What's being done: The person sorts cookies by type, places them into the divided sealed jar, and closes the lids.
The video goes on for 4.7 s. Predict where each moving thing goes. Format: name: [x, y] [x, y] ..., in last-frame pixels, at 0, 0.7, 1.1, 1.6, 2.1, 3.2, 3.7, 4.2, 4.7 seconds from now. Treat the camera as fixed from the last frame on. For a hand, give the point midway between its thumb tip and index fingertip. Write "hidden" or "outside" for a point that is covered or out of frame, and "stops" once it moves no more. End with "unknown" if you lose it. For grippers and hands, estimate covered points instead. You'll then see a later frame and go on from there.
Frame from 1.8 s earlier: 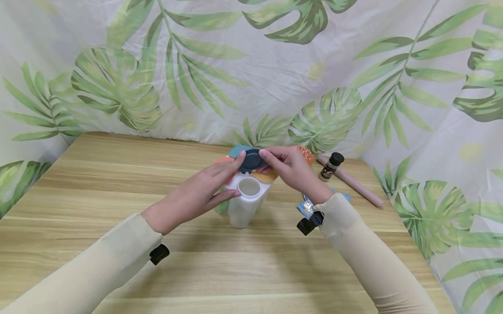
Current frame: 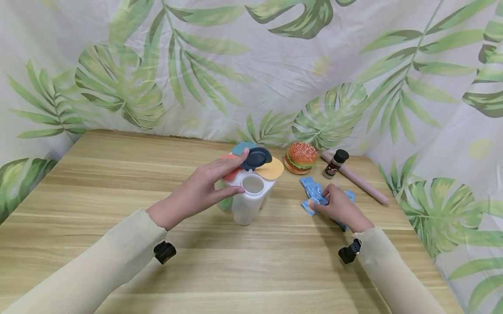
blue cookie packet: [310, 207] [314, 201] [313, 198] [308, 181] [293, 167] [258, 177] [255, 183] [254, 186] [255, 187]
right hand: [306, 199] [306, 196] [304, 190] [300, 173] [287, 161] [250, 176] [248, 182] [247, 187] [249, 188]

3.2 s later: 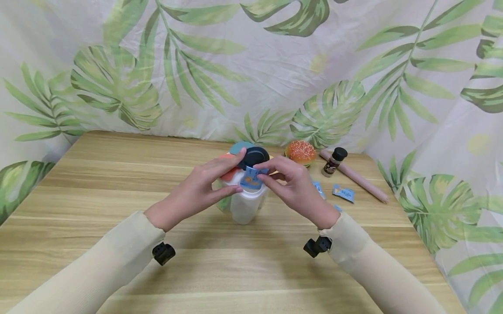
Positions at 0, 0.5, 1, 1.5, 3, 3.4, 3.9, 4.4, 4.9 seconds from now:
blue cookie packet: [253, 178] [251, 183] [249, 187] [250, 188] hidden hidden hidden hidden hidden
right hand: [247, 175] [246, 182] [245, 187] [246, 188] [299, 177] [304, 185] [305, 188] [307, 188] [304, 181]

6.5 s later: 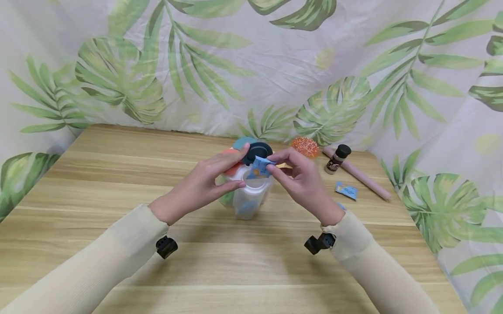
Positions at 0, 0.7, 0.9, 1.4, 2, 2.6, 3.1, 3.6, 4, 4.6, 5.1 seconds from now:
blue cookie packet: [260, 168] [254, 175] [253, 176] [253, 180] hidden hidden hidden hidden hidden hidden hidden
right hand: [259, 166] [250, 173] [248, 176] [248, 180] [250, 180] [266, 172] [297, 165] [303, 175] [303, 175] [304, 180] [304, 181]

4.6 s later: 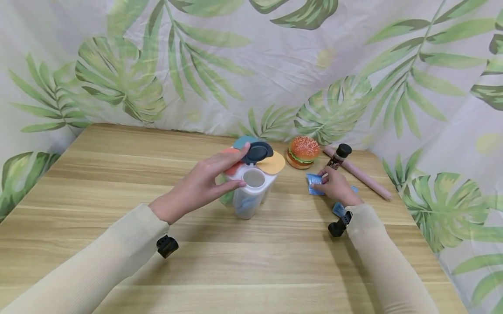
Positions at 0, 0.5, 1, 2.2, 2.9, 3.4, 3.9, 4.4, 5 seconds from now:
blue cookie packet: [315, 184] [316, 185] [309, 177] [276, 169] [260, 172] [257, 171] [255, 178] [253, 181] hidden
right hand: [305, 180] [305, 181] [298, 171] [266, 164] [251, 171] [251, 172] [250, 178] [251, 180] [251, 183]

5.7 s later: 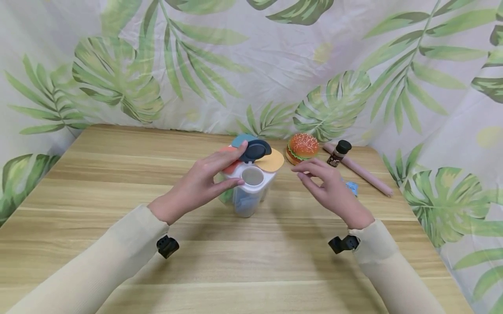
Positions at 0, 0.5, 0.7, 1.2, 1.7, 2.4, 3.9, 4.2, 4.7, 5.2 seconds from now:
blue cookie packet: [351, 188] [351, 188] [351, 188] [341, 184] [343, 186] [347, 189] [270, 173] [253, 173] [246, 175] [243, 175]
right hand: [285, 174] [320, 179] [327, 179] [329, 180] [331, 182] [332, 180] [274, 164] [259, 167] [252, 172] [249, 171]

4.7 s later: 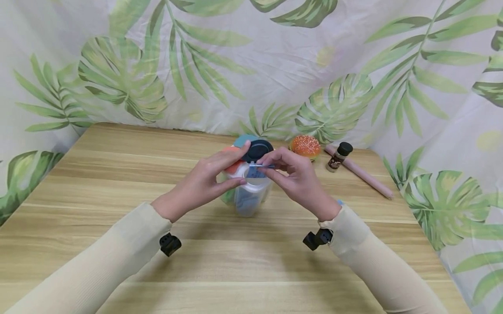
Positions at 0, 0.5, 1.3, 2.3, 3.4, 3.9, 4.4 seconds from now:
right hand: [254, 171] [251, 171] [246, 179] [247, 188] [309, 185] [330, 204] [331, 206]

